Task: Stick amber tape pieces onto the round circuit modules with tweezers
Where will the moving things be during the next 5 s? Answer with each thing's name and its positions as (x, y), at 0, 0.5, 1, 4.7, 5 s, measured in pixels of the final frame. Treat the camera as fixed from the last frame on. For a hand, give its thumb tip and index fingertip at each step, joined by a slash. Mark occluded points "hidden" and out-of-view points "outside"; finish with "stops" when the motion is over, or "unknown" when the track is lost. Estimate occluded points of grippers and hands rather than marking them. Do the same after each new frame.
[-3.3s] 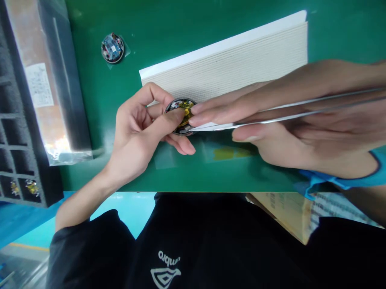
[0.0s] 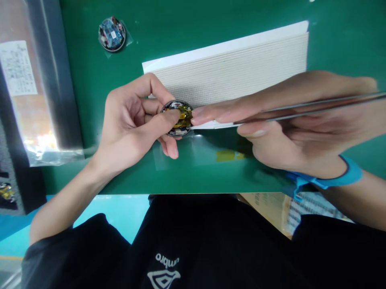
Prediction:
round circuit module: (177, 118) (177, 119) (164, 104) (198, 128) (201, 140)
left hand: (212, 111)/(170, 116) (210, 108)/(170, 115) (183, 92)/(159, 101) (218, 138)/(201, 131) (226, 153)/(206, 147)

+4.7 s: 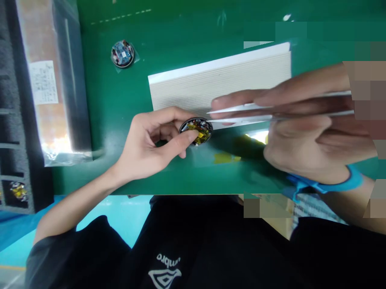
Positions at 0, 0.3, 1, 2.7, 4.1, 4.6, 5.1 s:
metal tweezers with white tips: hidden (310, 114) (340, 102) (297, 134) hidden hidden (298, 174)
round circuit module: (197, 132) (195, 142) (197, 152) (191, 139) hidden outside hidden
left hand: (214, 140)/(200, 134) (220, 152)/(204, 148) (219, 155)/(205, 158) (200, 141)/(201, 144) (106, 135)/(107, 113) outside outside

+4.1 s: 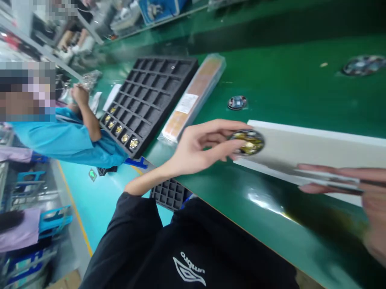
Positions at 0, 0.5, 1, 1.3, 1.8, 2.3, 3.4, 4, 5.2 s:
metal tweezers with white tips: hidden outside outside (355, 220) hidden hidden hidden hidden outside
round circuit module: (246, 142) (110, 112) (116, 116) (127, 122) (127, 122) (127, 122) (127, 122) (127, 122) hidden
round circuit module: (237, 103) (237, 103) (237, 103) (237, 103) (237, 103) (237, 103) (237, 103) (242, 95) hidden
round circuit module: (363, 65) (363, 65) (363, 65) (371, 51) hidden hidden hidden hidden hidden
left hand: (242, 140)/(236, 130) (112, 102)/(110, 104) (173, 81)/(172, 78) (339, 64)/(343, 53) unknown

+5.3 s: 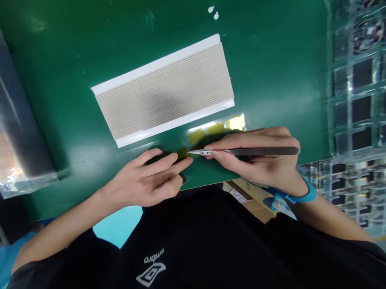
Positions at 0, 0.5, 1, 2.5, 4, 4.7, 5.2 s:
amber tape piece: (182, 153) (182, 153) (182, 153) (186, 153) hidden (143, 116) (136, 124)
clear backing film with amber tape pieces: (193, 142) (193, 142) (193, 142) (194, 142) (189, 154) stops
left hand: (178, 177)/(173, 182) (178, 174)/(175, 182) (177, 176)/(175, 184) (164, 209)/(156, 224) (138, 105)/(145, 80) (153, 135)/(155, 81) (157, 135)/(162, 82)
right hand: (209, 154)/(203, 155) (206, 149)/(203, 154) (207, 151)/(204, 154) (197, 156)/(201, 159) unknown

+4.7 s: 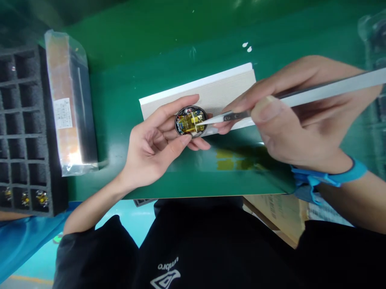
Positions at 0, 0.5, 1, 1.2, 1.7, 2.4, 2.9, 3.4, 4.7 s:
metal tweezers with white tips: (289, 100) (277, 107) (270, 104) (270, 104) (270, 104) (279, 104) (278, 106) (272, 108) (263, 113)
amber tape piece: (192, 123) (189, 128) (190, 123) (190, 123) (190, 124) (196, 123) (191, 128) (190, 127) (191, 131)
left hand: (200, 138)/(205, 98) (202, 138)/(212, 99) (200, 139)/(203, 97) (199, 141)/(204, 100) (202, 143)/(205, 103) (197, 139)/(201, 102) (202, 142)/(206, 107) (204, 141)/(200, 103) (204, 143)/(207, 107)
right hand: (236, 100)/(229, 108) (233, 104)/(227, 118) (235, 100)/(225, 110) (239, 98)/(227, 107) (270, 148)/(234, 112) (243, 98)/(237, 108) (230, 109)/(220, 114) (234, 104)/(224, 108) (226, 111)/(219, 114)

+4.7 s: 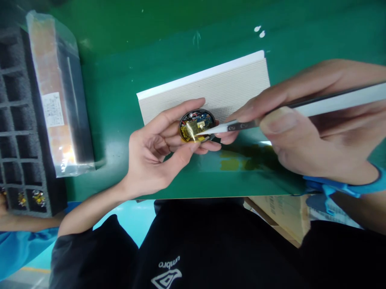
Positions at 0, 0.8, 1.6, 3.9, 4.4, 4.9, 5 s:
round circuit module: (198, 127) (195, 126) (198, 127) hidden hidden (195, 133) (186, 128)
right hand: (239, 109)/(229, 113) (264, 107)/(243, 106) unknown

